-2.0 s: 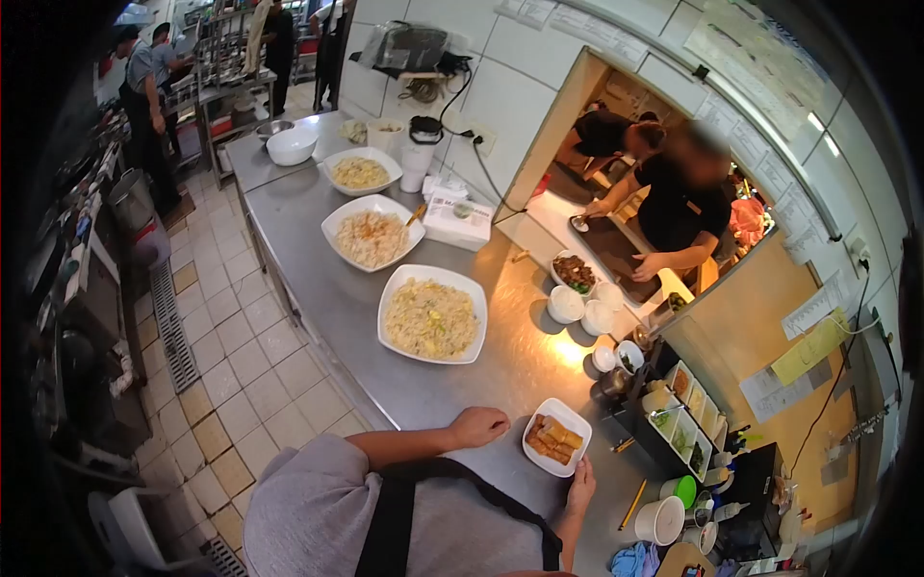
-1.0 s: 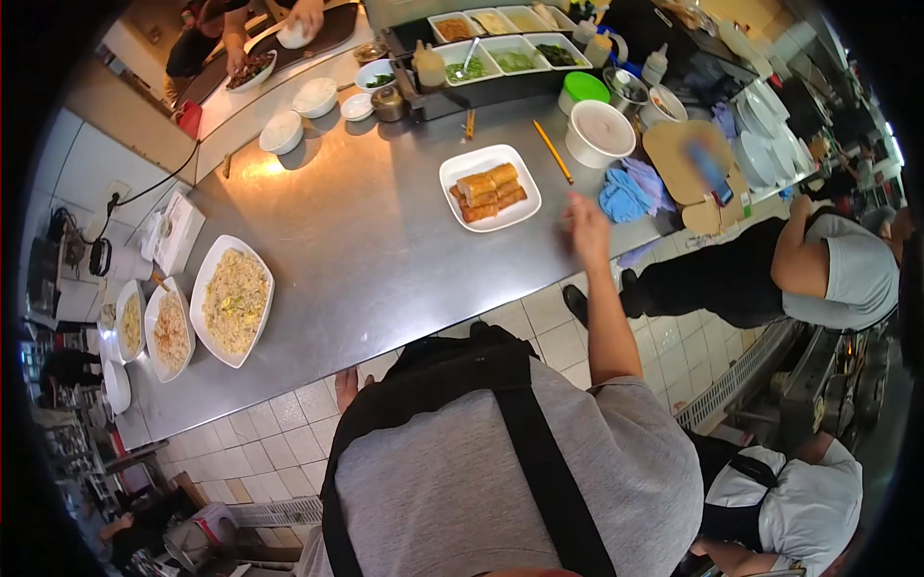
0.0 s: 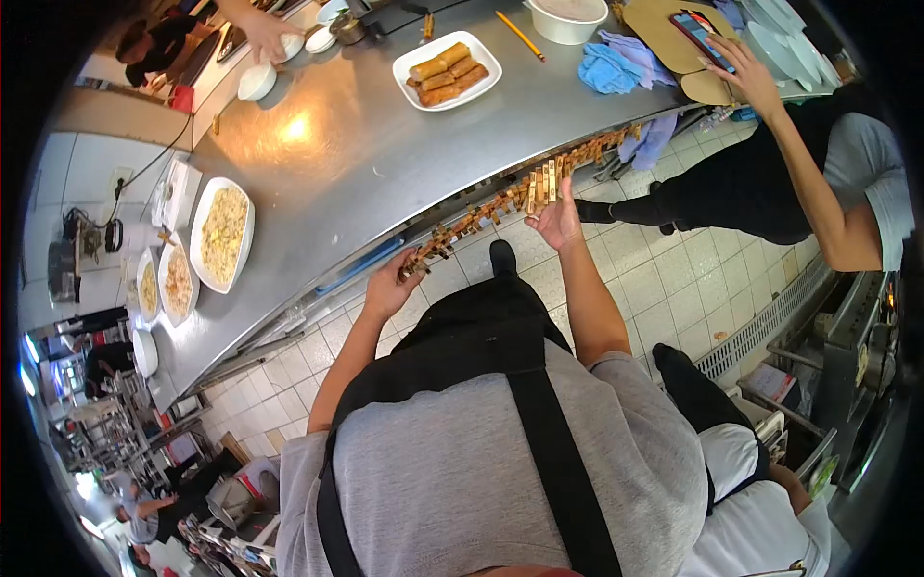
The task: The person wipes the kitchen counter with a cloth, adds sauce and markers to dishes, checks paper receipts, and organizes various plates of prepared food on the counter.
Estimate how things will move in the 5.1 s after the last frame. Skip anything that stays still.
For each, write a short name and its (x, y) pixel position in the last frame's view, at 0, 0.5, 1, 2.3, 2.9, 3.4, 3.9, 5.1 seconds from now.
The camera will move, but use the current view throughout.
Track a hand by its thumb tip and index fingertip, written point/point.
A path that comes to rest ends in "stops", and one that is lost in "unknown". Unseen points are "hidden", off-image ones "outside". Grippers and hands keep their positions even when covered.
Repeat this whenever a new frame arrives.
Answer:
white plate of spring rolls: (448, 72) (448, 72) (448, 72) (448, 72) (448, 72) (448, 72) (448, 72) (436, 87)
blue cloth: (608, 69) (608, 69) (608, 69) (608, 69) (608, 69) (608, 69) (588, 77) (570, 103)
wooden clothespin marker: hidden hidden hidden (505, 213) (483, 155) (449, 53) (447, 53) (446, 41)
wooden clothespin marker: (427, 26) (427, 26) (427, 26) (427, 26) (427, 26) (427, 26) (425, 23) (343, 99)
string of wooden clothespins: (508, 201) (500, 207) (496, 209) (487, 208) (375, 229) hidden hidden hidden
left hand: (424, 276)/(411, 250) (419, 275)/(410, 259) (416, 275)/(409, 264) (415, 272)/(407, 257) (459, 159)/(458, 148) (386, 45)/(385, 46) (425, 24)/(418, 24) (405, 120)/(412, 106)
right hand: (568, 176)/(531, 180) (533, 208)/(518, 208) (501, 232)/(498, 227) (489, 234)/(488, 231) (470, 145)/(467, 137) (444, 36)/(443, 28) (550, 26)/(551, 26) (566, 88)/(560, 72)

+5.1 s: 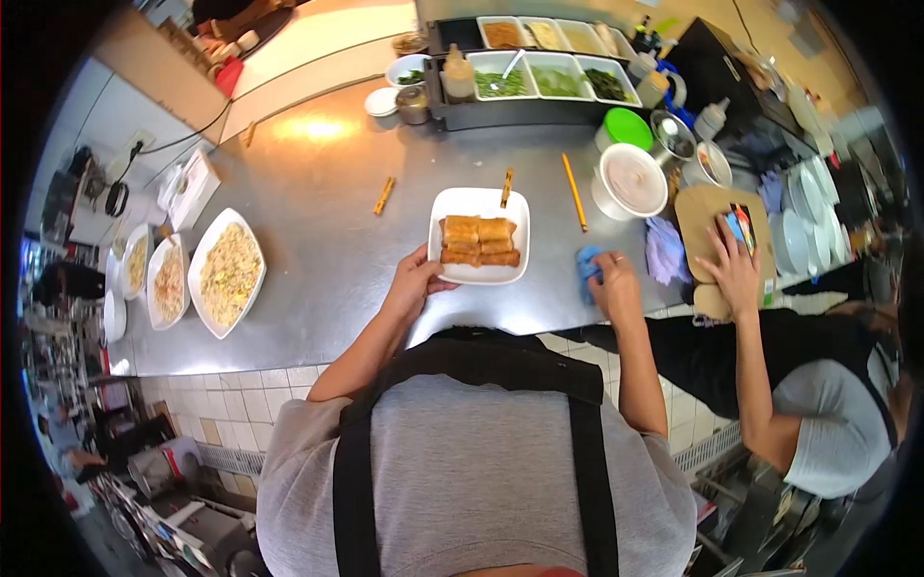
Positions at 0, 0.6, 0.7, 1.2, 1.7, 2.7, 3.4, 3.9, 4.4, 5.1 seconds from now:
white plate of spring rolls: (479, 237) (320, 304) (316, 306) (385, 222) (448, 165) (485, 171) stops
blue cloth: (589, 271) (450, 146) (425, 136) (590, 334) (538, 164) (438, 233) (293, 203) (280, 221) (532, 320) (511, 263)
wooden clothespin marker: (507, 188) (312, 251) (307, 255) (400, 168) (466, 123) (503, 130) stops
wooden clothespin marker: (384, 196) (384, 196) (384, 196) (384, 196) (384, 196) (341, 266) (265, 455) (245, 411) (343, 306) (411, 231)
left hand: (440, 267)/(450, 247) (309, 351)/(307, 333) (306, 355)/(306, 336) (352, 259)/(358, 240) (416, 188)/(420, 180) (339, 281)/(334, 269) (275, 462)/(272, 458) (259, 425)/(257, 418) (346, 326)/(344, 310) (253, 131)/(242, 121)
right hand: (593, 276)/(594, 258) (458, 145)/(445, 135) (437, 138)/(422, 130) (595, 340)/(586, 340) (557, 167)/(544, 157) (427, 244)/(431, 230) (289, 207)/(282, 210) (284, 228)/(269, 236) (546, 321)/(526, 319) (495, 285)/(502, 261)

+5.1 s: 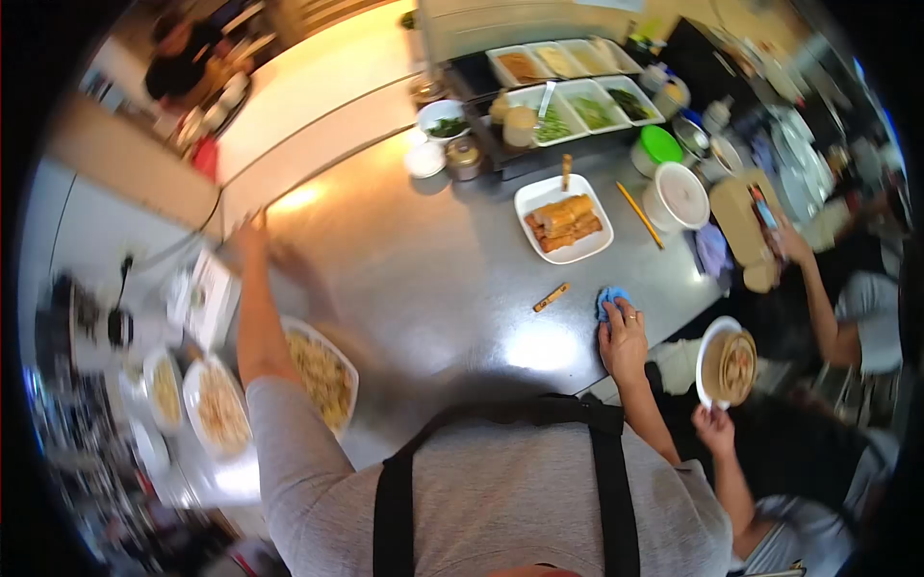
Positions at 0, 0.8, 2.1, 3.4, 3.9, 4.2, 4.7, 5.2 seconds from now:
blue cloth: (611, 301) (566, 316) (566, 316) (547, 309) (625, 282) stops
bamboo steamer of meatballs on white plate: (728, 366) (728, 366) (658, 302) (452, 392) (473, 330) stops
wooden clothespin marker: (260, 216) (472, 212) hidden hidden hidden (354, 327) stops
left hand: (268, 218)/(249, 208) (475, 227)/(466, 201) (648, 305)/(628, 291) (419, 424)/(404, 406) (426, 376)/(415, 358) (417, 416)/(411, 406) (409, 454)/(366, 433) (209, 358)/(197, 342)
right hand: (607, 326)/(609, 304) (602, 339)/(607, 313) (681, 276)/(675, 268) (561, 333)/(555, 327) (480, 143)/(456, 113) unknown

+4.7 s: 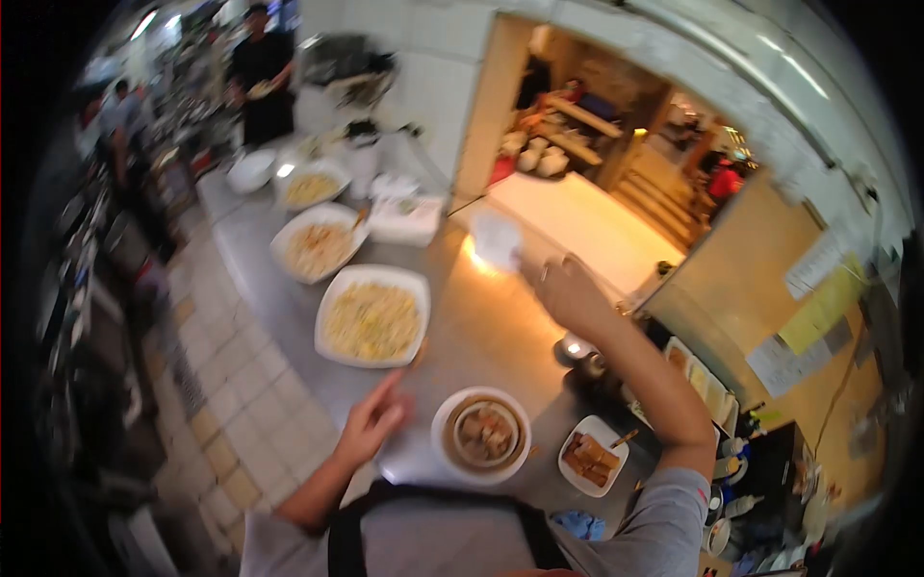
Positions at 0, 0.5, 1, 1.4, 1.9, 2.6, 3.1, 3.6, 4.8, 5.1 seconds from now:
bamboo steamer of meatballs on white plate: (482, 434) (482, 434) (482, 434) (482, 434) (482, 434) (489, 436) (499, 460) (510, 463) stops
white paper receipt: (495, 239) (344, 210) (399, 151) (408, 174) hidden hidden hidden hidden hidden hidden
squeeze bottle of orange sauce: (726, 467) (726, 467) (726, 467) (726, 467) (726, 467) (726, 467) (726, 467) (725, 466) (573, 499) (598, 498)
left hand: (400, 412)/(398, 376) (378, 232)/(388, 218) (392, 158)/(394, 152) (398, 164)/(396, 150) (417, 413)/(429, 396) (452, 440)/(454, 420) (460, 456)/(467, 435) (469, 465)/(470, 439) stops
right hand: (543, 286)/(523, 256) (550, 395)/(538, 363) (595, 576)/(607, 565) (624, 524)/(632, 516) (706, 434)/(707, 435) (743, 501)/(741, 505) (746, 459)/(745, 463) (720, 463)/(729, 460) (557, 507)/(568, 487) (587, 503)/(605, 469)

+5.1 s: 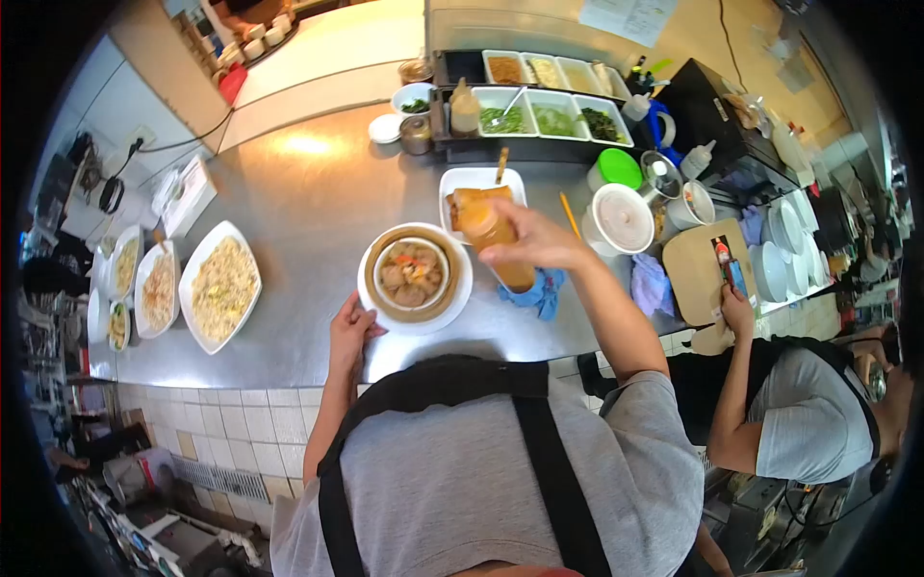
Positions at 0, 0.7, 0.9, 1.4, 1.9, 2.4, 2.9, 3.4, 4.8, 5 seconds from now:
bamboo steamer of meatballs on white plate: (413, 276) (403, 280) (384, 274) (368, 240) (369, 239) (368, 240) (367, 241) (366, 242) (344, 299) (344, 300)
squeeze bottle of orange sauce: (498, 242) (646, 112) (647, 121) (646, 128) stops
squeeze bottle of dark sauce: (463, 110) (463, 110) (463, 110) (463, 112) (401, 173) (420, 136) (491, 84) (463, 104) stops
left hand: (374, 312)/(363, 291) (364, 308)/(355, 294) (351, 310)/(340, 298) (348, 285)/(332, 276) (348, 286)/(331, 275) (348, 285)/(333, 274) (352, 285)/(334, 275) (351, 286)/(335, 276) (324, 344)/(309, 327) (322, 343)/(306, 328)
right hand: (484, 258)/(476, 209) (638, 106)/(657, 95) (641, 117)/(655, 113) (455, 132)/(474, 104) (411, 181)/(399, 171) (423, 162)/(420, 132) (475, 81)/(505, 62) (447, 123)/(472, 96) (457, 261)/(457, 251) (454, 263)/(447, 252)

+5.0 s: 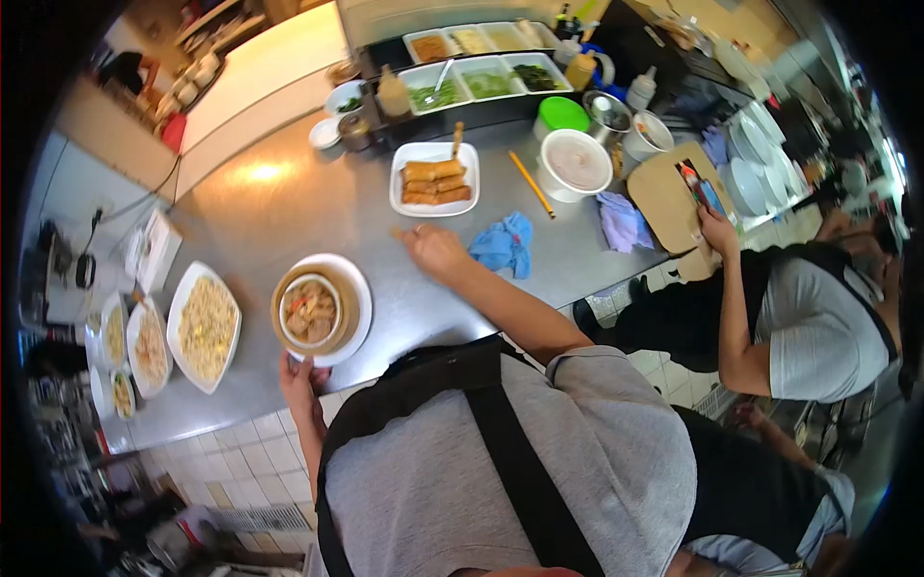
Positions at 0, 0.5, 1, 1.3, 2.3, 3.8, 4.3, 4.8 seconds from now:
bamboo steamer of meatballs on white plate: (319, 309) (318, 309) (318, 309) (318, 309) (318, 311) (262, 117) stops
wooden clothespin marker: (400, 234) (529, 182) (529, 182) (529, 182) (529, 182) (529, 182) hidden hidden
wooden clothespin marker: hidden hidden hidden (573, 306) (366, 282) (258, 90) (202, 121) hidden
left hand: (308, 355)/(291, 346) (300, 369)/(294, 360) (333, 408)/(327, 399) (324, 408)/(327, 404) (299, 355)/(291, 348) (277, 140)/(274, 136) (175, 357)/(161, 358) (190, 381)/(184, 367)
right hand: (416, 246)/(406, 236) (565, 264)/(576, 279) (626, 265)/(617, 258) (593, 287)/(584, 279) (392, 267)/(386, 262) (494, 248)/(490, 237) (418, 229)/(432, 231) (265, 333)/(263, 316)

